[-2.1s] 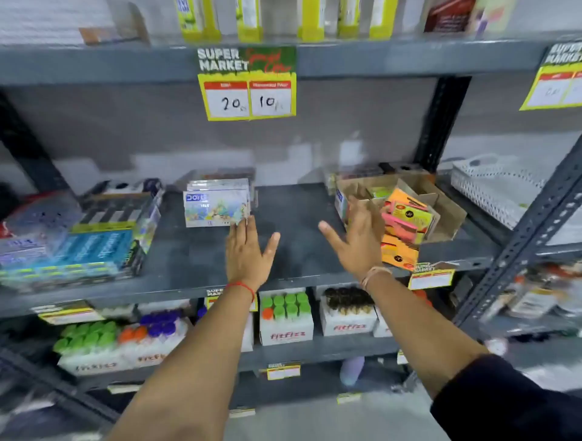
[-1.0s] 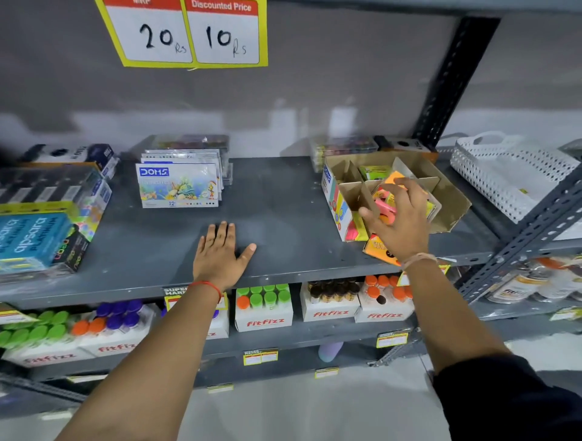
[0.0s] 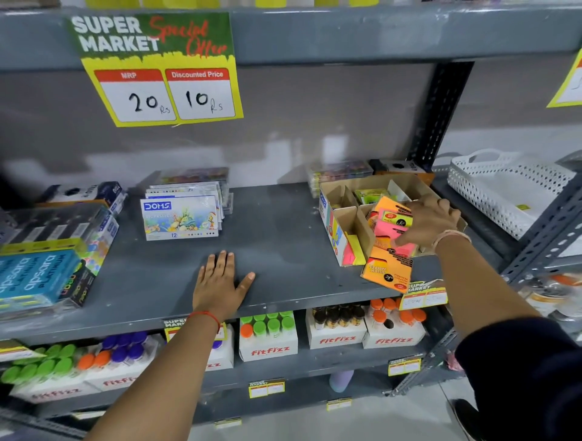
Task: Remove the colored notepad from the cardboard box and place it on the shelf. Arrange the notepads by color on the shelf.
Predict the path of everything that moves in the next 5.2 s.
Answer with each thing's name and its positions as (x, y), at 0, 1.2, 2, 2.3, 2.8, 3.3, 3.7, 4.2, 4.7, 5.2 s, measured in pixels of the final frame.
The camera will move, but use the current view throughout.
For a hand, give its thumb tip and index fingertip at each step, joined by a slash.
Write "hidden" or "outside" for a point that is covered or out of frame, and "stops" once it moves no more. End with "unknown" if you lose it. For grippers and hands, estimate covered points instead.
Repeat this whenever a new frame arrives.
orange notepad: (387, 270) (391, 261) (292, 221) (299, 248) (299, 252) (305, 240) (302, 237) (299, 233) (292, 219) (238, 215)
pink notepad: (393, 246) (394, 255) (303, 240) (307, 265) (310, 260) (312, 255) (311, 251) (309, 242) (309, 242) (304, 242)
yellow notepad: (397, 219) (396, 250) (310, 203) (316, 239) (308, 275) (309, 267) stops
pink notepad: (388, 230) hidden (280, 239) (277, 267) (276, 269) (265, 268) stops
left hand: (250, 271)/(229, 248) (250, 272)/(229, 250) (250, 271)/(228, 249) (250, 272)/(229, 250) (248, 272)/(230, 249) (246, 273)/(229, 249) (246, 273)/(229, 249) (241, 270)/(229, 247) (236, 270)/(220, 247) (235, 270)/(218, 247)
right hand: (393, 246)/(403, 209) (401, 272)/(403, 235) (303, 218)/(308, 217) (302, 242)/(309, 249) (294, 270)/(302, 247) (320, 246)/(309, 235) (312, 265)/(303, 231) (307, 235)/(306, 225) (304, 210)/(311, 213) (245, 203)/(257, 208)

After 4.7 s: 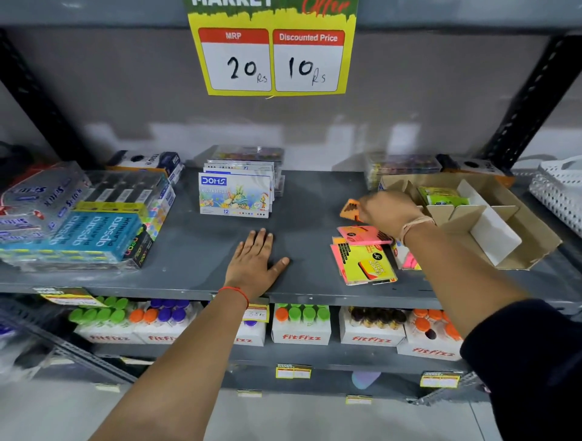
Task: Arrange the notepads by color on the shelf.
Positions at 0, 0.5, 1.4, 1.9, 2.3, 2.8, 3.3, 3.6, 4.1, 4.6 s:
orange notepad: (352, 211) (297, 200) (298, 223) stops
pink notepad: (364, 235) (359, 235) (350, 234) (342, 209) (348, 220) (349, 221) (349, 221) (349, 221) (349, 221) hidden
yellow notepad: (366, 263) (366, 263) (366, 263) (366, 263) (366, 263) (359, 247) (297, 246) (291, 269) stops
pink notepad: (337, 259) (337, 259) (337, 259) (337, 259) (337, 259) (337, 259) (337, 259) (337, 259) (349, 260) (343, 217)
left hand: (285, 255)/(270, 229) (284, 255)/(269, 229) (285, 255)/(269, 228) (284, 255)/(268, 229) (285, 256)/(269, 229) (277, 259)/(268, 234) (267, 255)/(265, 234) stops
right hand: (364, 203)/(370, 206) (303, 188)/(314, 195) (343, 235)/(363, 232) (331, 213)/(351, 205) (338, 228)/(343, 202) (364, 278)/(350, 224) (287, 253)/(285, 245) (292, 291)/(294, 255) (364, 282)/(347, 234) (350, 238)/(350, 211)

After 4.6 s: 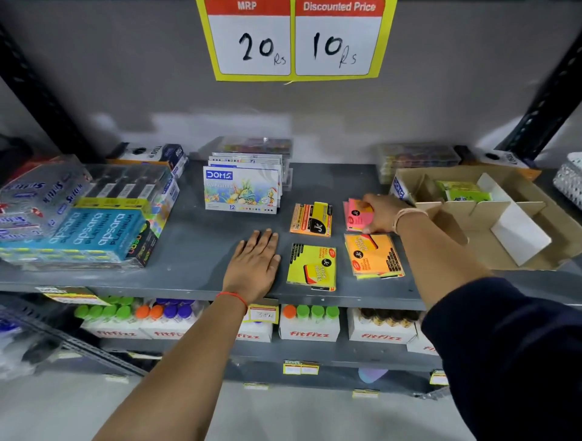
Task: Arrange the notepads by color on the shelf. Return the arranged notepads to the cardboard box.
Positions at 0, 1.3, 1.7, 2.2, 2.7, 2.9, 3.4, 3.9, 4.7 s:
yellow notepad: (312, 266) (312, 266) (312, 266) (312, 266) (312, 266) (312, 266) (315, 285) (354, 278) hidden
pink notepad: (359, 215) (373, 216) stops
orange notepad: (373, 255) (314, 214) (312, 219) stops
yellow notepad: (367, 275) (367, 275) (367, 275) (371, 272) (311, 271) (311, 272) (316, 272) (350, 261) (483, 239)
left hand: (277, 251)/(274, 229) (276, 250)/(274, 227) (277, 252)/(275, 228) (277, 252)/(274, 229) (276, 252)/(275, 229) (275, 252)/(275, 228) (283, 256)/(275, 231) (311, 271)/(300, 243) (332, 270)/(320, 241)
right hand: (363, 235)/(363, 206) (334, 209)/(323, 206) (329, 230)/(324, 205) (384, 288)/(374, 257) (313, 285)/(309, 255) (314, 292)/(308, 258) (324, 288)/(321, 256) (351, 281)/(354, 246) (456, 253)/(478, 243)

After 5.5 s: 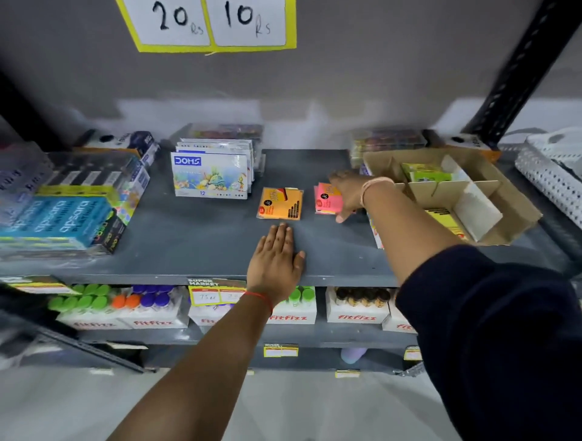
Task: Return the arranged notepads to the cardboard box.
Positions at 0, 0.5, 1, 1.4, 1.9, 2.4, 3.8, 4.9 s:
pink notepad: (329, 198) (330, 203) (374, 149) (451, 199) (437, 216) (440, 225) (440, 225) hidden
orange notepad: (280, 203) (280, 203) (280, 203) (280, 203) (280, 203) (280, 203) (448, 168) (438, 208)
left hand: (302, 248)/(288, 224) (303, 250)/(290, 222) (315, 251)/(300, 225) (317, 252)/(301, 225) (317, 252)/(300, 226) (294, 252)/(276, 226) stops
right hand: (336, 224)/(330, 173) (338, 223)/(329, 191) (364, 172)/(388, 144) (428, 212)/(455, 207) (423, 213)/(436, 222) (327, 171)/(339, 136) (421, 188)/(449, 176) (437, 215)/(434, 213)

